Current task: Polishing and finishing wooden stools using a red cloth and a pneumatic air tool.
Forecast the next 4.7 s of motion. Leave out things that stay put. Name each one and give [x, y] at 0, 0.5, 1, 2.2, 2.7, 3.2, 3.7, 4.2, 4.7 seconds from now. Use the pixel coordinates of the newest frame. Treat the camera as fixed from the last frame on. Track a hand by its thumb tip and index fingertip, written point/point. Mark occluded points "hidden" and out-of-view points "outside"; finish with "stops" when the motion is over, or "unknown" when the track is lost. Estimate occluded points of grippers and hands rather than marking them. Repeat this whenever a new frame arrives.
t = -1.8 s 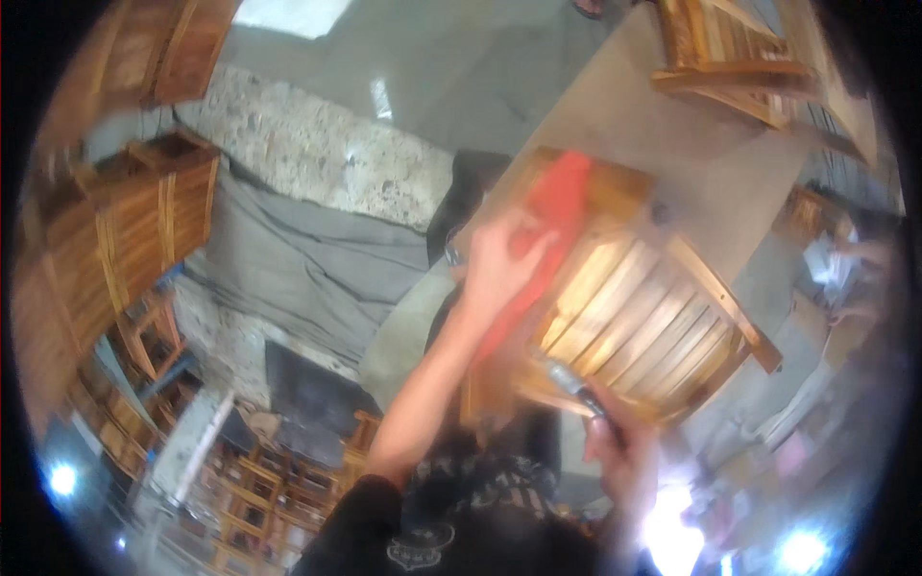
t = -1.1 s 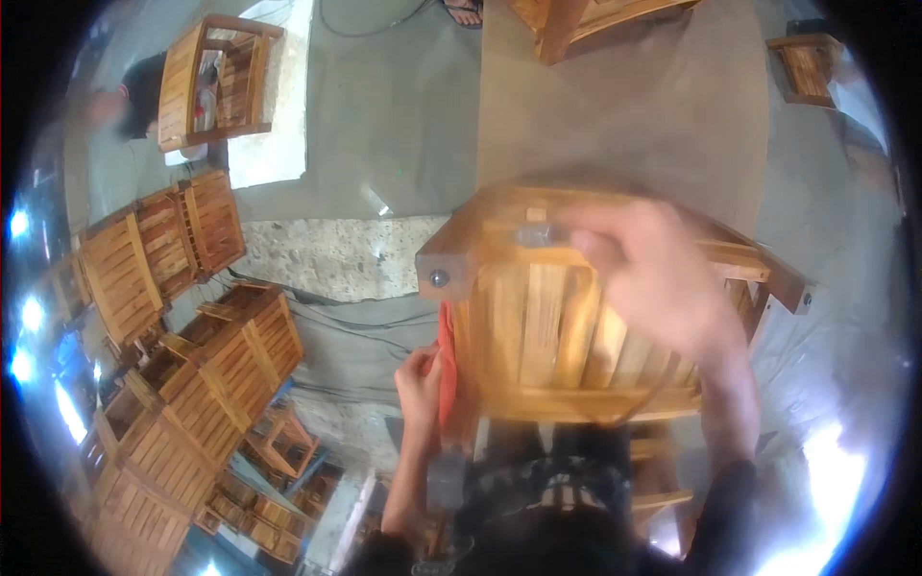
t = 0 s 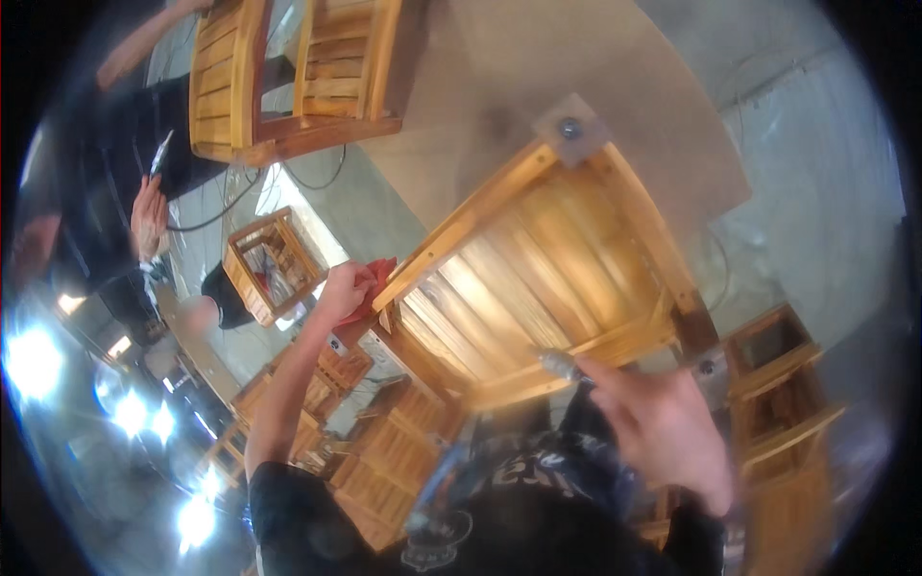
red cloth: [369, 288] [517, 146] [514, 176] [522, 165] [515, 173] [520, 167] [466, 215] [535, 171] [476, 235]
metal pneumatic air tool with hose: [565, 367] [542, 351] [559, 263] [477, 166] [491, 143] [499, 211] [472, 212] [479, 210] [460, 242]
left hand: [373, 281]/[373, 279] [519, 129]/[522, 126] [513, 172]/[524, 154] [542, 142]/[552, 133] [531, 141]/[542, 134] [556, 140]/[552, 125] [496, 186]/[493, 172] [555, 145]/[550, 126] [491, 197]/[487, 185]
right hand: [602, 408]/[587, 360] [589, 389]/[575, 345] [572, 321]/[577, 267] [470, 182]/[468, 172] [474, 163]/[480, 152] [494, 242]/[496, 226] [473, 247]/[471, 229] [474, 254]/[473, 230] [454, 290]/[459, 262]

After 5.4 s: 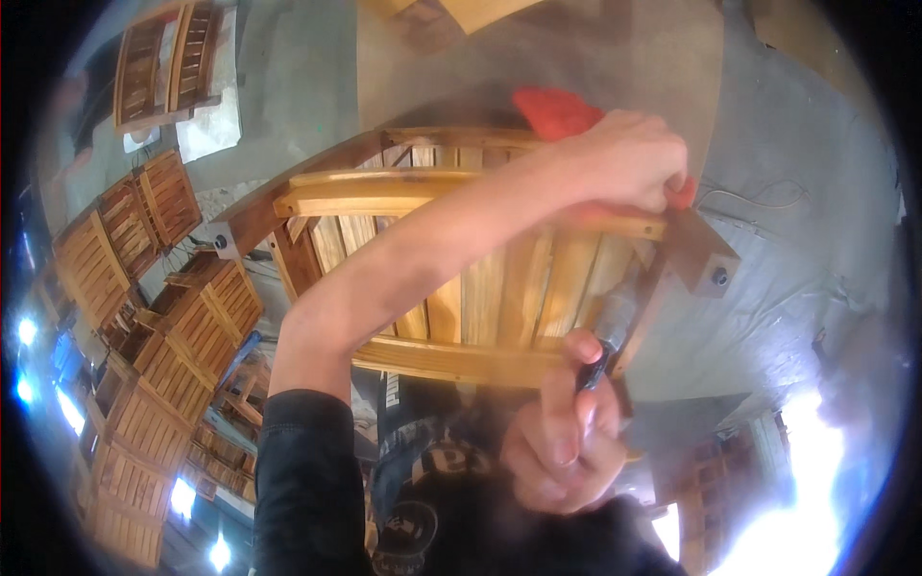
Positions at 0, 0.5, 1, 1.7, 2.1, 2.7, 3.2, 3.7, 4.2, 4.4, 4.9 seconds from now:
red cloth: [583, 127] [608, 225] [569, 169] [378, 179] [388, 177] [403, 180] [513, 186] [292, 167] [297, 176] [296, 219] [307, 212]
metal pneumatic air tool with hose: [612, 325] [585, 360] [589, 398] [674, 360] [713, 239] [643, 193] [744, 251] [593, 426] [490, 528] [521, 566] [473, 568]
left hand: [647, 195]/[661, 181] [645, 227]/[661, 209] [630, 183]/[631, 161] [409, 164]/[401, 145] [413, 165]/[406, 145] [455, 173]/[449, 150] [577, 191]/[560, 160] [409, 149]/[388, 150] [339, 202]/[331, 171] [340, 211]/[325, 189] [356, 182]/[338, 169]
right hand: [590, 389]/[593, 341] [565, 420]/[571, 366] [549, 474]/[563, 413] [671, 406]/[690, 340] [747, 249]/[740, 241] [690, 191]/[669, 192] [789, 293]/[776, 258] [605, 468]/[615, 430] [493, 545]/[501, 530] outside/[530, 567] outside/[487, 570]

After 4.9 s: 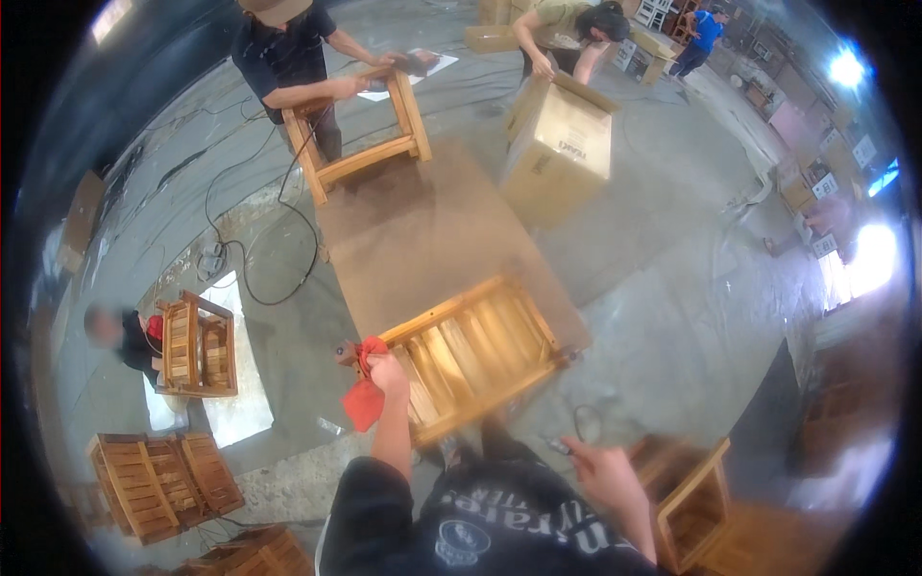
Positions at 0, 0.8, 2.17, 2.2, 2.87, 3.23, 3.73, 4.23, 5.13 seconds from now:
red cloth: [366, 389] [401, 385] [497, 355] [487, 366] [454, 393] [411, 427] [525, 383] [534, 404] [491, 370]
metal pneumatic air tool with hose: [562, 448] [569, 475] [612, 383] [603, 390] [573, 432] [527, 438] [511, 393] [563, 428] [604, 432]
left hand: [389, 362]/[378, 358] [415, 343]/[396, 355] [515, 333]/[507, 329] [503, 340]/[495, 336] [492, 380]/[490, 381] [441, 404]/[442, 406] [531, 380]/[551, 348] [532, 390]/[546, 382] [532, 317]/[527, 315]
right hand: [578, 462]/[571, 440] [583, 488]/[580, 468] [618, 400]/[608, 386] [614, 399]/[605, 385] [589, 442]/[575, 428] [544, 448]/[530, 441] [503, 397]/[513, 405] [571, 403]/[565, 411] [609, 447]/[607, 435]

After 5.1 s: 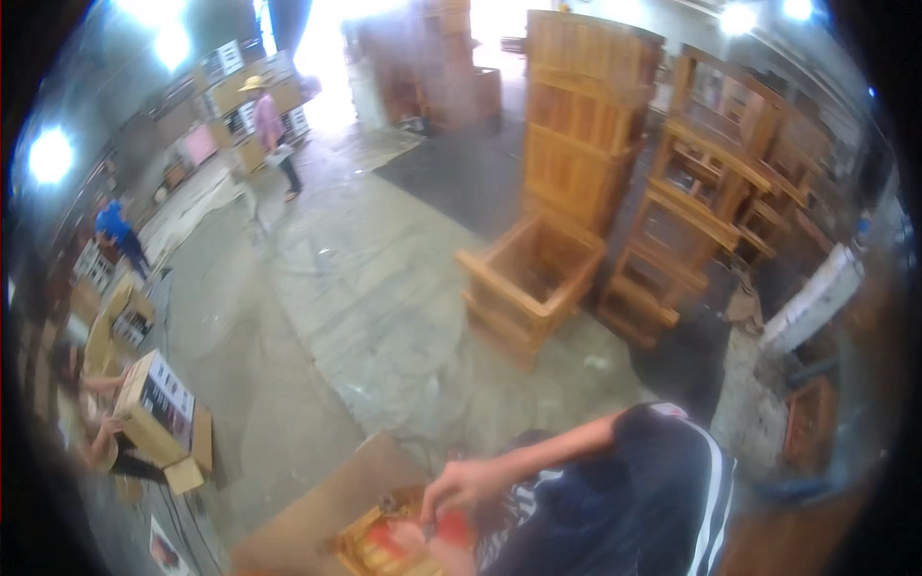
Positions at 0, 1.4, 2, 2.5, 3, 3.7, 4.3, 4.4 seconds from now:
red cloth: [432, 533] outside [583, 489] [530, 552] [486, 556] [472, 544] [424, 511] [430, 508]
metal pneumatic air tool with hose: [428, 526] [458, 532] [463, 468] [453, 494] [445, 478] [442, 487] [445, 472] [445, 475]
left hand: [369, 508]/[370, 511] [435, 565]/[449, 570] [574, 478]/[585, 485] [525, 545]/[526, 555] [481, 552]/[486, 554] [470, 544]/[472, 547] [428, 499]/[427, 503] [435, 496]/[434, 499]
right hand: [442, 516]/[431, 517] [476, 528]/[460, 528] [466, 459]/[458, 463] [452, 489]/[446, 493] [451, 475]/[445, 476] [449, 481]/[441, 482] [454, 464]/[445, 464] [456, 465]/[448, 466]

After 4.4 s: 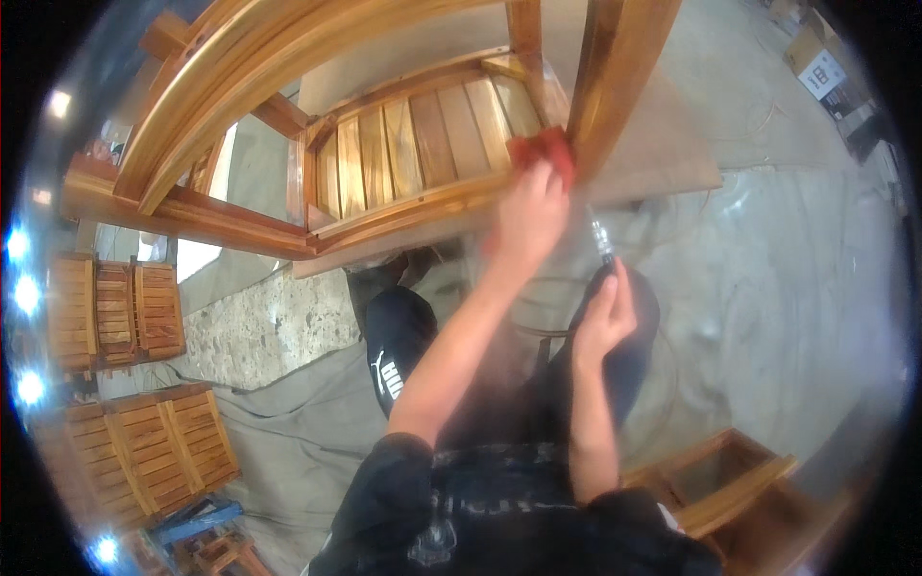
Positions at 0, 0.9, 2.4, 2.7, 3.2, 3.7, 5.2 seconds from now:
red cloth: [540, 158] [530, 161] [481, 234] [501, 230] [412, 283] hidden [274, 305]
metal pneumatic air tool with hose: [602, 240] [599, 234] [616, 247] [573, 255] [376, 289] [328, 265] [388, 257]
left hand: [565, 189]/[559, 181] [561, 187]/[554, 151] [561, 180]/[563, 164] [570, 164]/[558, 152] [391, 270]/[382, 271] [406, 263]/[403, 267] [310, 253]/[305, 242]
right hand: [612, 279]/[617, 259] [609, 272]/[609, 254] [631, 272]/[638, 252] [591, 270]/[593, 247] [401, 296]/[394, 274] [347, 269]/[345, 251] [428, 262]/[407, 238]

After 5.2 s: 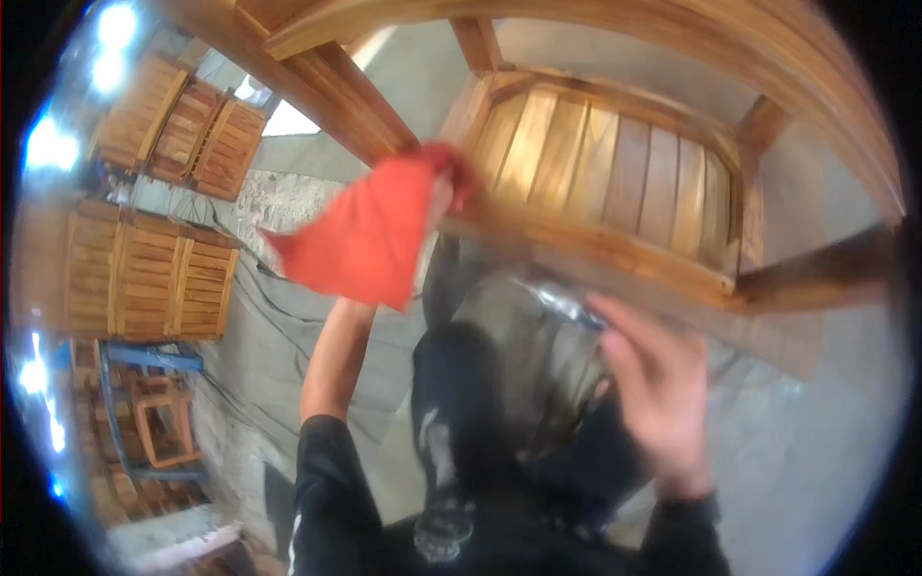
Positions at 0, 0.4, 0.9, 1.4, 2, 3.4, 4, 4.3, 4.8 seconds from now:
red cloth: [367, 233] [450, 196] [462, 207] [599, 278] [452, 201] [615, 202] [540, 174] [643, 201] [591, 166]
metal pneumatic air tool with hose: [565, 304] [573, 352] [669, 353] [701, 373] [724, 315] [629, 254] [774, 260] [725, 281] [721, 303]
left hand: [438, 203]/[440, 188] [492, 209]/[477, 197] [491, 223]/[488, 211] [668, 309]/[668, 297] [463, 94]/[436, 102] [621, 305]/[639, 307] [570, 236]/[569, 218] [739, 307]/[741, 298] [594, 112]/[597, 135]
right hand: [604, 340]/[601, 301] [612, 378]/[607, 342] [699, 397]/[696, 364] [715, 422]/[734, 382] [777, 355]/[779, 321] [659, 304]/[659, 289] [751, 312]/[761, 278] [770, 314]/[770, 291] [754, 348]/[750, 314]

